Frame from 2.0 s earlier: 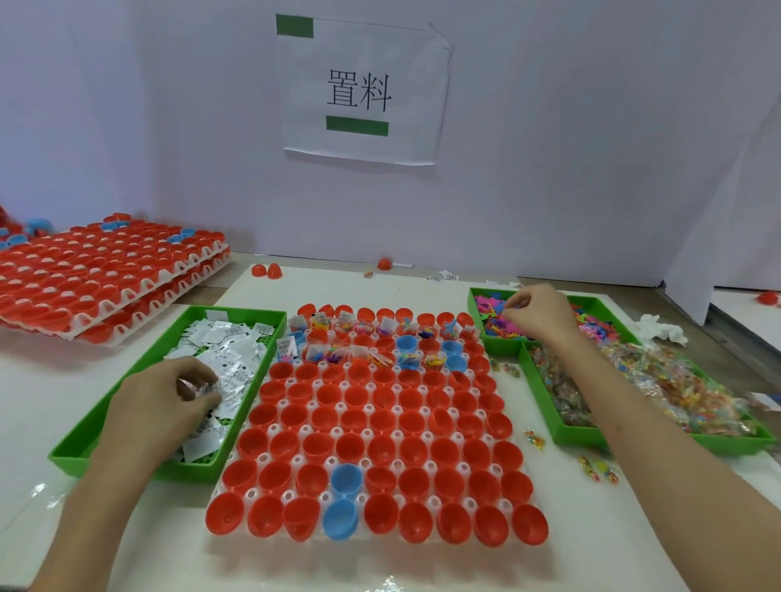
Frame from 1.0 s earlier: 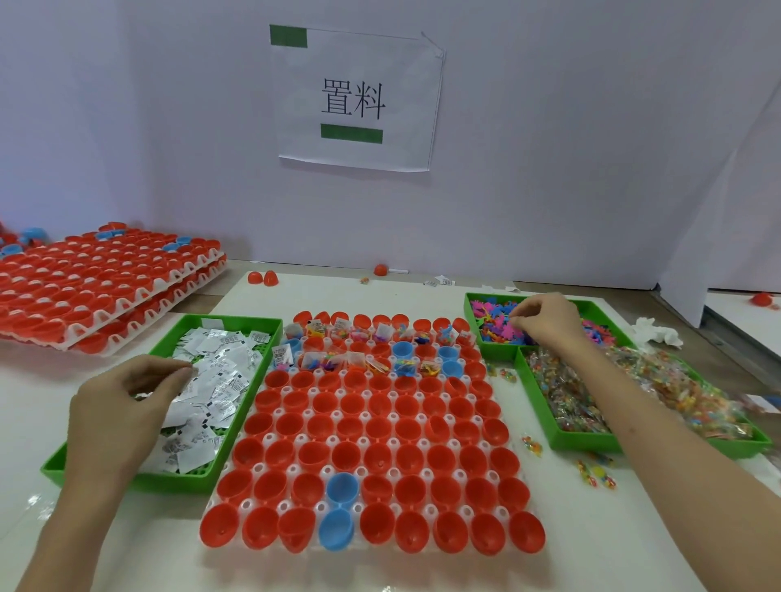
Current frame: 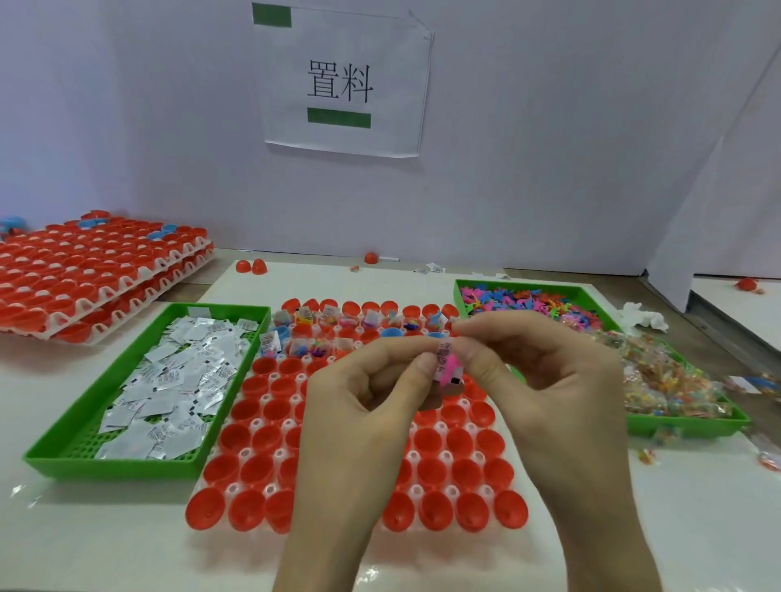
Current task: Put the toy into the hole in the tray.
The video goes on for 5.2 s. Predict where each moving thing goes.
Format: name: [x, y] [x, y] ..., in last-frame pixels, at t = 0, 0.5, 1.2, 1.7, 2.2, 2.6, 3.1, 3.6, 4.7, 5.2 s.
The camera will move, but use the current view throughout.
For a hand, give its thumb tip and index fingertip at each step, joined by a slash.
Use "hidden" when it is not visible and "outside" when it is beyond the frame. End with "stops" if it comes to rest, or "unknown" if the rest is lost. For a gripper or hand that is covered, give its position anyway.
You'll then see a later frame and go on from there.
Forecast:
pink plastic toy: [449, 367] [448, 371] [423, 374] [427, 363] [454, 382] [451, 370] [440, 386] [426, 384] [445, 348] [441, 349]
white paper strip: [444, 364] [448, 369] [418, 375] [430, 365] [460, 388] [446, 400] [439, 384] [430, 381] [444, 347] [440, 349]
clear candy packet: hidden hidden [556, 386] [568, 337] [447, 369] [441, 371] [438, 374] [435, 373] [444, 340] [437, 342]
left hand: [437, 358]/[451, 332] [460, 388]/[452, 353] [435, 395]/[431, 356] [432, 383]/[430, 350] [458, 390]/[439, 343] [448, 385]/[455, 370] [431, 393]/[443, 373] [434, 400]/[432, 363] [210, 365]/[220, 359] [210, 373]/[220, 371]
right hand: [453, 344]/[457, 326] [509, 337]/[504, 329] [536, 392]/[548, 384] [581, 334]/[573, 329] [466, 356]/[449, 356] [435, 382]/[442, 365] [429, 399]/[437, 373] [430, 392]/[434, 369] [444, 338]/[439, 333] [441, 337]/[436, 333]

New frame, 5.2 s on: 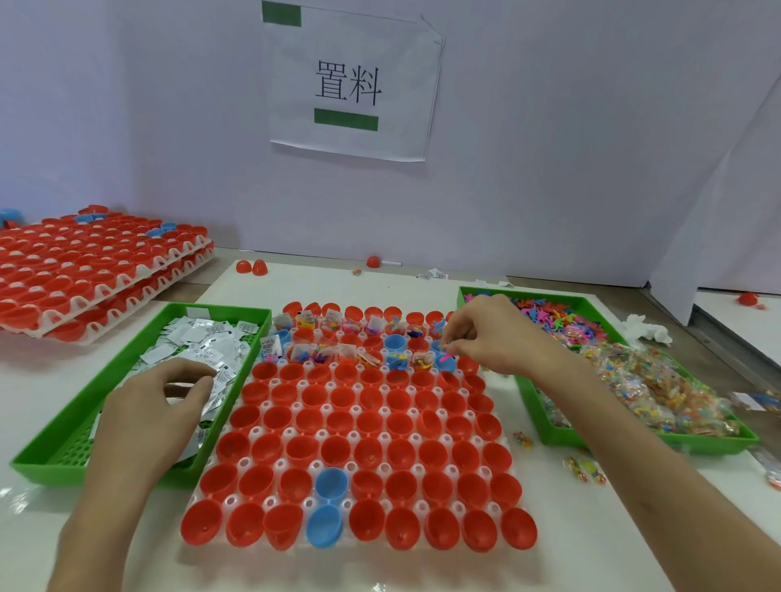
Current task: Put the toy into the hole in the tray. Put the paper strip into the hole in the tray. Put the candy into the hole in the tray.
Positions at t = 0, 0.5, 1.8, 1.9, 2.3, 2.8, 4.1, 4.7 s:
blue plastic toy: hidden hidden hidden hidden hidden hidden [529, 299] [527, 363]
white paper strip: hidden hidden hidden hidden hidden hidden [169, 357] [451, 351]
left hand: [208, 378]/[218, 375] [207, 378]/[217, 376] [215, 394]/[223, 384] [216, 399]/[224, 384] [216, 400]/[225, 384] [216, 396]/[224, 385] [165, 346]/[184, 326] [445, 349]/[456, 340]
right hand: [446, 345]/[440, 342] [446, 352]/[437, 348] [436, 359]/[435, 353] [439, 360]/[435, 346] [442, 352]/[438, 352] [443, 350]/[438, 346] [532, 280]/[521, 292] [545, 349]/[544, 353]

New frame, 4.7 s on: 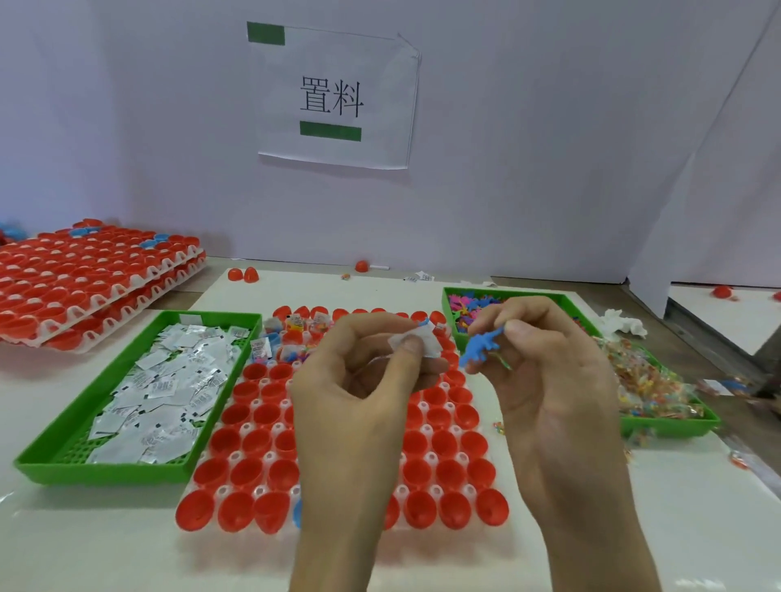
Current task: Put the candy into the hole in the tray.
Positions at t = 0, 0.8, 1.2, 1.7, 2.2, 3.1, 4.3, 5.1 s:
blue plastic toy: [481, 347] [464, 364] [426, 364] [433, 381] [442, 384] [450, 382] [464, 336] [446, 360]
white paper strip: [417, 341] [461, 363] [424, 363] [430, 378] [439, 383] [447, 382] [464, 336] [446, 359]
clear candy packet: hidden hidden hidden [539, 406] [531, 370] [461, 360] [466, 328] hidden
left hand: [414, 339]/[421, 329] [450, 358]/[465, 339] [421, 370]/[421, 340] [422, 383]/[434, 355] [430, 385]/[436, 354] [441, 385]/[442, 358] [219, 371]/[231, 356] [222, 388]/[220, 385]
right hand: [498, 334]/[493, 337] [479, 347]/[468, 348] [560, 401]/[552, 388] [537, 400]/[539, 400] [542, 365]/[537, 363] [480, 347]/[469, 347] [467, 328]/[465, 327] [439, 356]/[439, 356]

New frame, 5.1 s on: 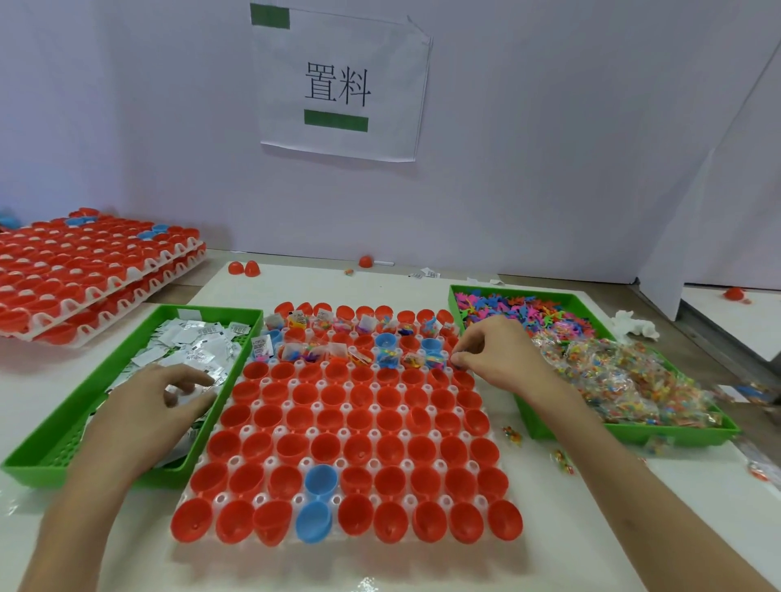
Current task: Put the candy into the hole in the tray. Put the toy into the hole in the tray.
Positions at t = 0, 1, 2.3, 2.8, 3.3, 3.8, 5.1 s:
purple plastic toy: hidden [501, 329] [439, 372] [432, 370] [438, 380] [435, 388] [458, 394]
white paper strip: hidden hidden [387, 388] [424, 377] [438, 380] [435, 389] [458, 396]
left hand: [220, 388]/[219, 385] [203, 411]/[215, 396] [380, 390]/[408, 370] [419, 389]/[422, 370] [458, 397]/[458, 357] [443, 402]/[446, 373] [475, 420]/[462, 381]
right hand: [446, 357]/[446, 357] [498, 325]/[503, 335] [434, 391]/[440, 364] [446, 379]/[454, 354] [452, 383]/[458, 361] [495, 364]/[494, 350] [495, 379]/[495, 374]

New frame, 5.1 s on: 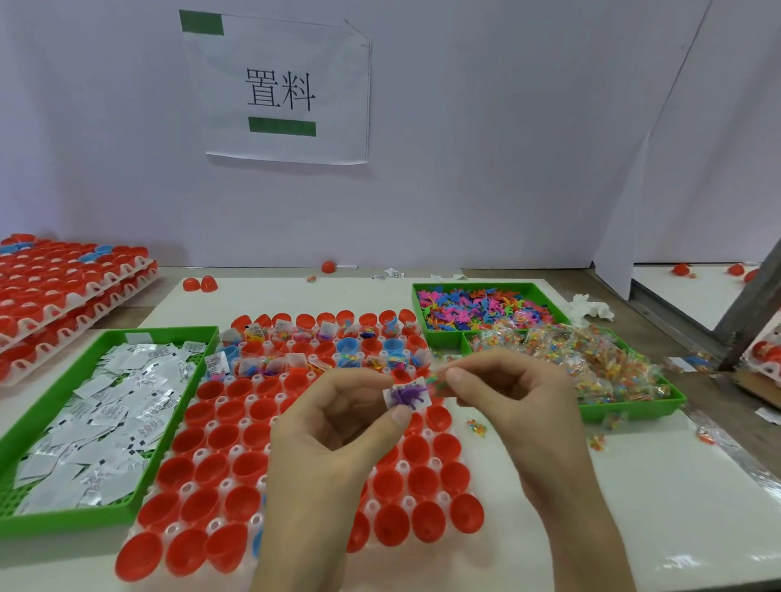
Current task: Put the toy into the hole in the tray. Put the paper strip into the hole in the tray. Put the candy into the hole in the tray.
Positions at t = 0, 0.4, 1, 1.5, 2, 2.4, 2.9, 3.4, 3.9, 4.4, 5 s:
purple plastic toy: [408, 394] [403, 393] [406, 405] [424, 374] [432, 382] [429, 397] stops
white paper strip: [408, 397] [403, 395] [402, 406] [419, 371] [432, 381] [428, 396] stops
clear candy packet: [442, 378] [412, 381] [405, 400] [418, 366] [434, 378] [435, 384] [435, 390] [436, 397] stops
pink plastic toy: hidden hidden hidden hidden hidden hidden hidden hidden [474, 308] [446, 291] [423, 278]
white paper strip: hidden hidden hidden hidden hidden hidden hidden [162, 401] [149, 391] [139, 375] [80, 382]
left hand: [416, 420]/[402, 382] [413, 414]/[407, 384] [414, 419]/[392, 366] [384, 412]/[377, 371] [246, 391]/[253, 375] [230, 393]/[242, 377] [217, 394]/[228, 378] [176, 403]/[175, 391] [159, 392]/[159, 383] [148, 366]/[139, 357] [89, 369]/[53, 337]
right hand: [445, 376]/[443, 370] [423, 385]/[412, 368] [404, 414]/[401, 393] [432, 378]/[429, 362] [430, 373]/[426, 373] [427, 386]/[422, 389] [416, 390]/[420, 378] [465, 317]/[464, 310] [476, 302]/[475, 312] [443, 285]/[448, 295] [426, 275]/[427, 283]

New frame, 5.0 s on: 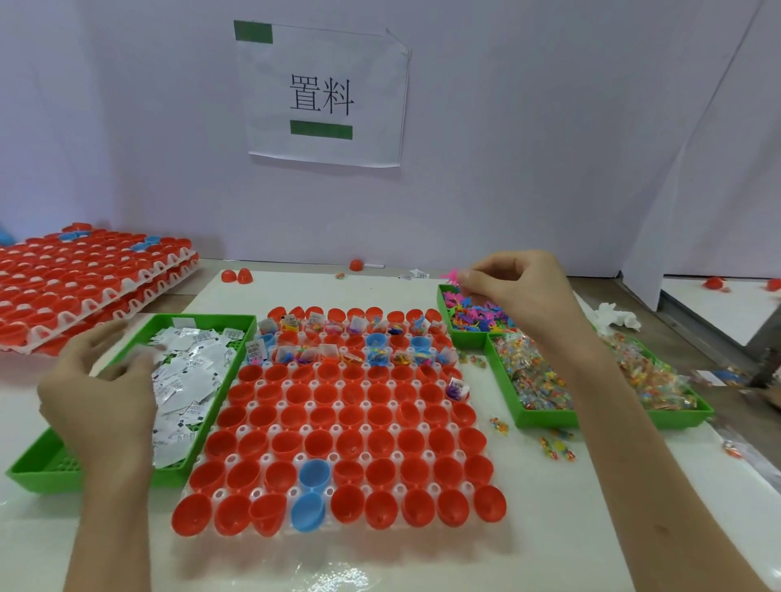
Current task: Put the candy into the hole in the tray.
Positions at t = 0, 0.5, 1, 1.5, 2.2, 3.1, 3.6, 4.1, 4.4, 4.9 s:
pink plastic toy: [455, 277] [416, 345] [421, 346] [416, 359] [427, 371] [442, 372] [426, 359] [442, 338] [429, 376] [426, 393]
white paper strip: [142, 356] [402, 344] [419, 346] [415, 361] [425, 372] [439, 375] [426, 360] [440, 341] [429, 374] [426, 393]
clear candy packet: hidden hidden hidden hidden [529, 380] [452, 362] [428, 356] [440, 338] [430, 372] [427, 391]
left hand: [150, 345]/[121, 315] [389, 334]/[382, 316] [433, 354]/[417, 329] [413, 361]/[396, 336] [425, 376]/[411, 350] [449, 374]/[424, 329] [432, 360]/[414, 333] [397, 361]/[398, 351] [330, 348]/[335, 340] [322, 351]/[327, 342]
right hand: [458, 274]/[459, 282] [427, 345]/[420, 333] [431, 343]/[438, 333] [539, 392]/[535, 384] [522, 364]/[519, 376] [450, 362]/[445, 356] [428, 367]/[427, 352] [442, 339]/[450, 331] [427, 370]/[422, 369] [420, 383]/[417, 383]

